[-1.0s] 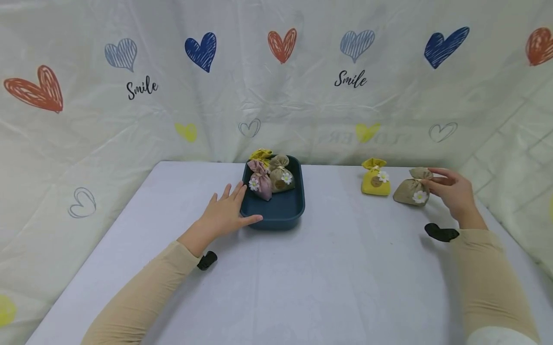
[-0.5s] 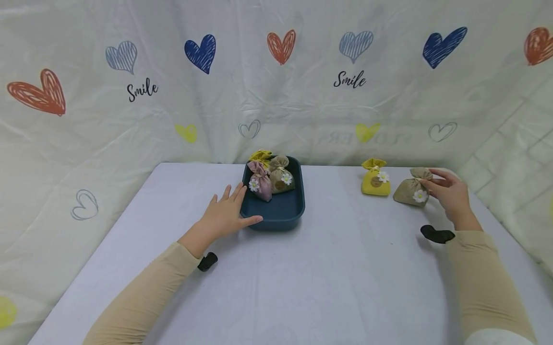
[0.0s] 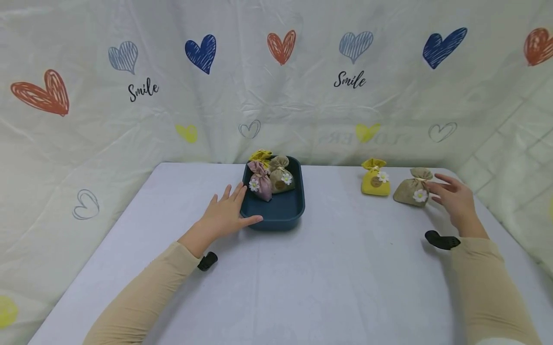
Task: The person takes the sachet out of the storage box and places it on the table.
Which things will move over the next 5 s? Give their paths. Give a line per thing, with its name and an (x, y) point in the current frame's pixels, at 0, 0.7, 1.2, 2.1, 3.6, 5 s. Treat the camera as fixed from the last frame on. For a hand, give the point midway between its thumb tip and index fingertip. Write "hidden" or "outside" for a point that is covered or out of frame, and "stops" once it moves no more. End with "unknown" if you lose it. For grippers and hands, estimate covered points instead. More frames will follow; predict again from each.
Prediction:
right hand: (438, 180) (449, 177) (445, 174) (424, 168) (341, 183) (281, 190)

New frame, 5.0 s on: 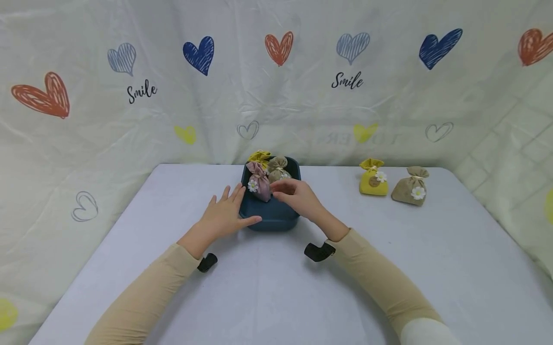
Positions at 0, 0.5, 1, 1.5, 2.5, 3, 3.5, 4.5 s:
right hand: (279, 191) (275, 188) (273, 182) (271, 181) (268, 183) (269, 182) (271, 182) (278, 177)

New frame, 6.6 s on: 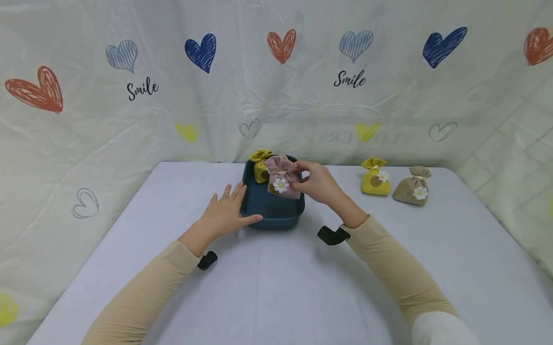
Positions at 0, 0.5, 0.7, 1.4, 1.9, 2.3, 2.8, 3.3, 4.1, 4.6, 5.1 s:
pink sachet with white flower: (283, 178) (293, 178) (299, 177) (321, 177) (331, 179) (340, 181) (354, 183) (370, 184) (390, 189) (404, 192) (418, 196)
right hand: (298, 177) (309, 177) (316, 176) (338, 176) (348, 179) (357, 180) (372, 182) (388, 183) (410, 188) (424, 190) (442, 194)

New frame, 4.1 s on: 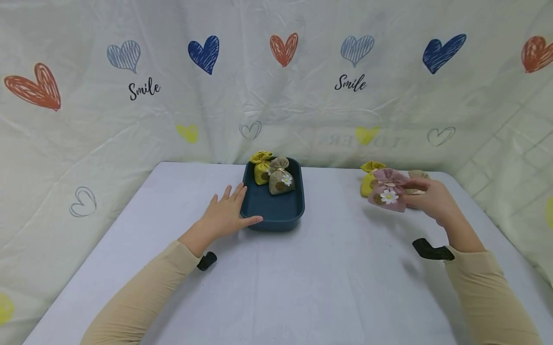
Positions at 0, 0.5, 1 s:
pink sachet with white flower: (389, 192) (403, 195) (417, 199)
right hand: (409, 191) (423, 193) (440, 198)

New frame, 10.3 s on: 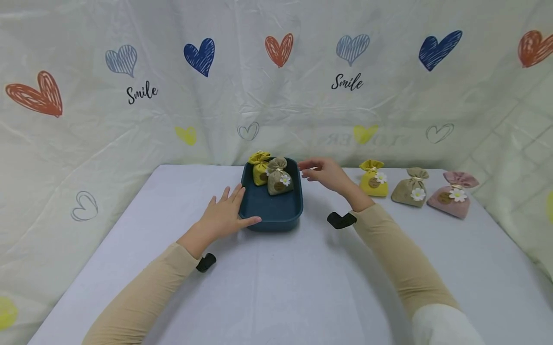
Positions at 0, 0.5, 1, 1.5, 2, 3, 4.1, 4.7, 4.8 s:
right hand: (308, 168) (295, 165) (288, 168) (286, 168) (285, 168) (284, 174) (280, 179) stops

